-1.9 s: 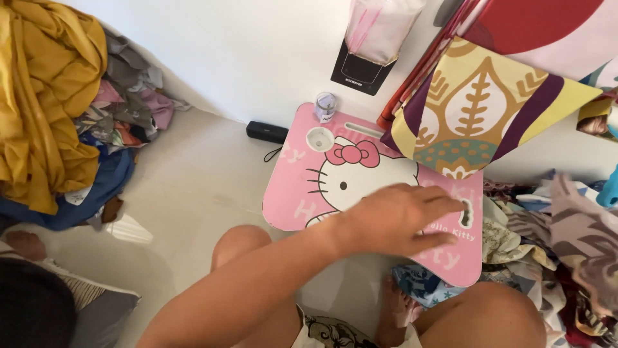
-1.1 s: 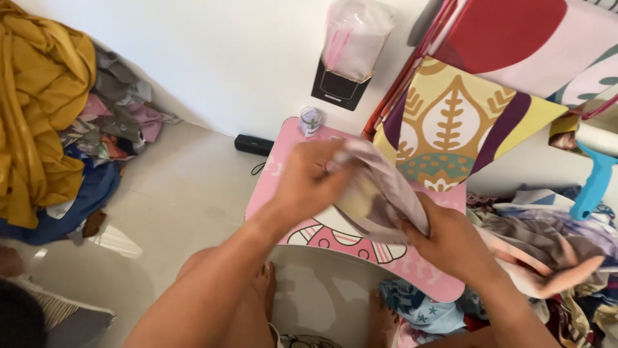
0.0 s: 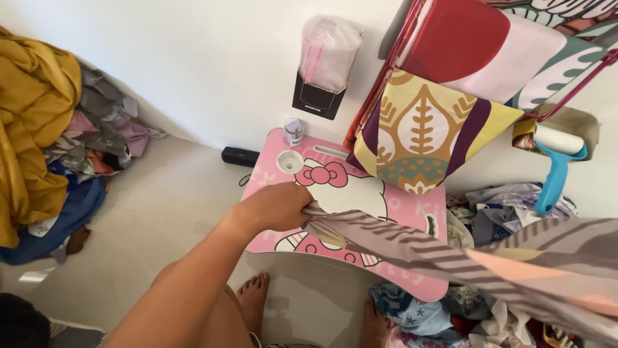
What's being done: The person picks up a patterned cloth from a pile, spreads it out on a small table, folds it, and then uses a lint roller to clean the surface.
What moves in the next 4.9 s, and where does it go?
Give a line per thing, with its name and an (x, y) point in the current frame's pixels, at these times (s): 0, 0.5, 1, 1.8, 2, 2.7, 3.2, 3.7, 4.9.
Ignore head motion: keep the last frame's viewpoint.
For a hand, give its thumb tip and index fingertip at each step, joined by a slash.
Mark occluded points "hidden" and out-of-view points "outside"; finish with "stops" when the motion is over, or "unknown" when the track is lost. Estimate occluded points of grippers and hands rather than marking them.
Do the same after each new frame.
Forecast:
grey and orange patterned scarf with striped border: (483, 266) (466, 243) (432, 242) (475, 269) (469, 259) (344, 251) (356, 236) (356, 220) (342, 213)
left hand: (305, 216)/(300, 214) (341, 249)/(341, 234) (438, 281)/(448, 276) (435, 319)/(444, 319) (423, 312)/(431, 313) (374, 188)/(388, 187) (343, 182)/(356, 177) (331, 161)/(352, 139) (346, 140)/(359, 130)
right hand: (364, 314)/(371, 295) (554, 254)/(546, 229) (476, 290)/(455, 242) (560, 262)/(553, 246) unknown

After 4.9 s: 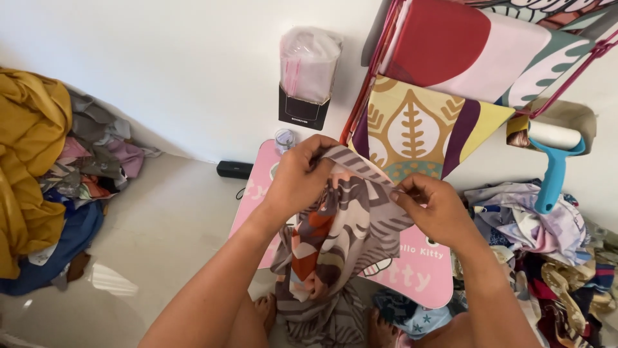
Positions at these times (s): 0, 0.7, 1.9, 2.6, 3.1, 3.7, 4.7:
grey and orange patterned scarf with striped border: (330, 237) (342, 246) (344, 276) (406, 251) (354, 292) (382, 250) (341, 277)
left hand: (327, 165)/(340, 153) (333, 201)/(318, 200) (373, 218)/(373, 218) (314, 210)/(310, 204) (384, 257)/(375, 245) (306, 178)/(306, 173) (377, 237)/(375, 223)
right hand: (397, 199)/(399, 202) (441, 180)/(433, 189) (402, 216)/(404, 220) (586, 200)/(575, 188) (396, 250)/(386, 243) (455, 213)/(453, 201) (383, 235)/(373, 214)

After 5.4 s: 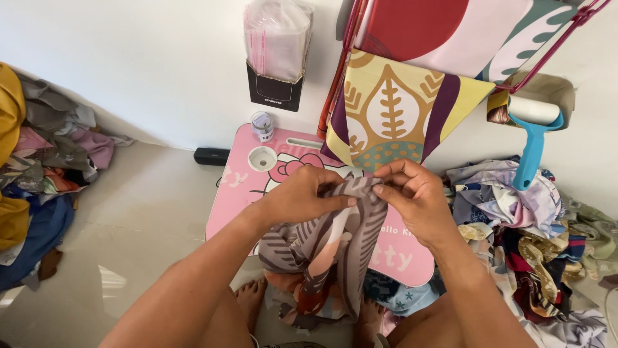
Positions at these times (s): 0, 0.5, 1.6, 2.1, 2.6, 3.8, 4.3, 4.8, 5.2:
grey and orange patterned scarf with striped border: (323, 251) (322, 249) (320, 256) (338, 253) (385, 240) (306, 222) (304, 234) (305, 245) (303, 241)
left hand: (347, 206)/(344, 197) (347, 194)/(348, 190) (341, 198)/(353, 194) (334, 226)/(337, 220) (288, 220)/(287, 221) (71, 81)/(92, 128) (194, 101)/(182, 92) (356, 194)/(359, 181) (357, 185)/(360, 179)
right hand: (377, 190)/(378, 174) (369, 195)/(372, 169) (365, 190)/(368, 185) (417, 185)/(422, 178) (563, 185)/(562, 180) (528, 164)/(540, 153) (420, 177)/(424, 165) (364, 190)/(366, 183) (361, 189)/(368, 182)

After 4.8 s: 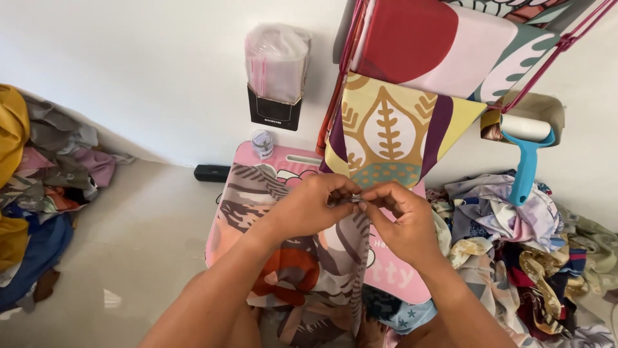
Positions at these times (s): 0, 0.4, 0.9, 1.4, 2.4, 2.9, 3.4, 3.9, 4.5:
grey and orange patterned scarf with striped border: (304, 261) (302, 257) (298, 252) (295, 250) (293, 236) (287, 237) (286, 239) (274, 246) (297, 239)
left hand: (353, 210)/(356, 197) (354, 201)/(357, 195) (346, 187)/(350, 181) (338, 179)/(342, 171) (272, 143)/(275, 140) (227, 133)/(232, 132) (231, 137)/(233, 129) (172, 123)/(178, 117) (159, 126)/(162, 122)
right hand: (361, 206)/(363, 199) (358, 204)/(365, 198) (352, 223)/(349, 220) (343, 250)/(339, 245) (360, 224)/(348, 215) (358, 244)/(352, 241) (342, 276)/(341, 278) (351, 287)/(373, 287) (406, 246)/(426, 253)

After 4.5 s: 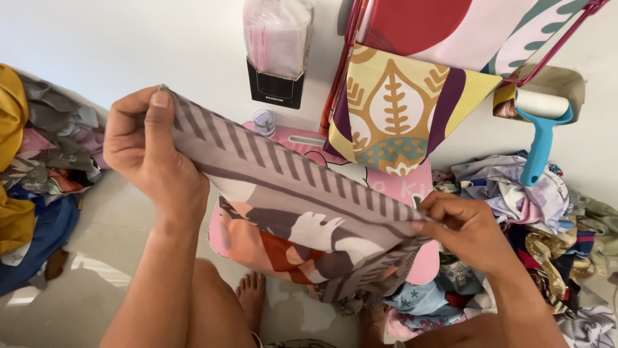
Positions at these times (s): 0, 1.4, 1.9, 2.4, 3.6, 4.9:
grey and orange patterned scarf with striped border: (304, 222) (310, 215) (311, 215) (325, 252) (312, 247) (303, 238)
left hand: (159, 102)/(163, 98) (168, 99)/(174, 96) (173, 104)/(178, 102) (374, 209)/(383, 189) (352, 188)/(353, 181) (298, 139)/(299, 132)
right hand: (415, 229)/(435, 237) (425, 209)/(427, 198) (426, 207)/(435, 198) (381, 204)/(393, 194) (352, 208)/(356, 209) (358, 259)/(371, 262)

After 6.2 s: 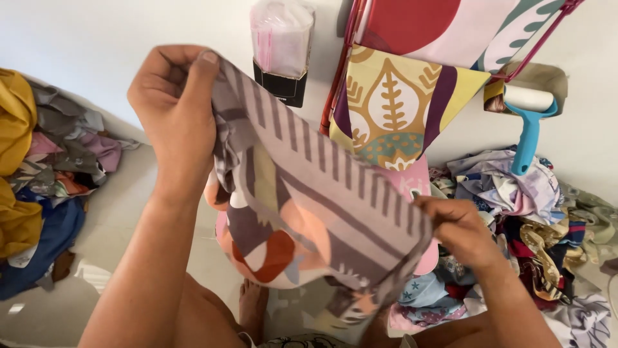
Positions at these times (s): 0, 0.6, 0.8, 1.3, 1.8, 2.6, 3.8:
grey and orange patterned scarf with striped border: (304, 198) (316, 194) (291, 192) (311, 200) (310, 204) (300, 204) (288, 215)
left hand: (208, 61)/(211, 60) (221, 99)/(224, 100) (206, 88)/(212, 89) (217, 88)/(236, 94) (258, 97)/(260, 97) (256, 95)/(255, 95) (250, 112)/(243, 112)
right hand: (432, 238)/(429, 238) (431, 178)/(437, 179) (384, 237)/(391, 235) (308, 331)/(300, 321) (332, 238)/(339, 214) (354, 215)/(352, 204) (286, 258)/(291, 249)

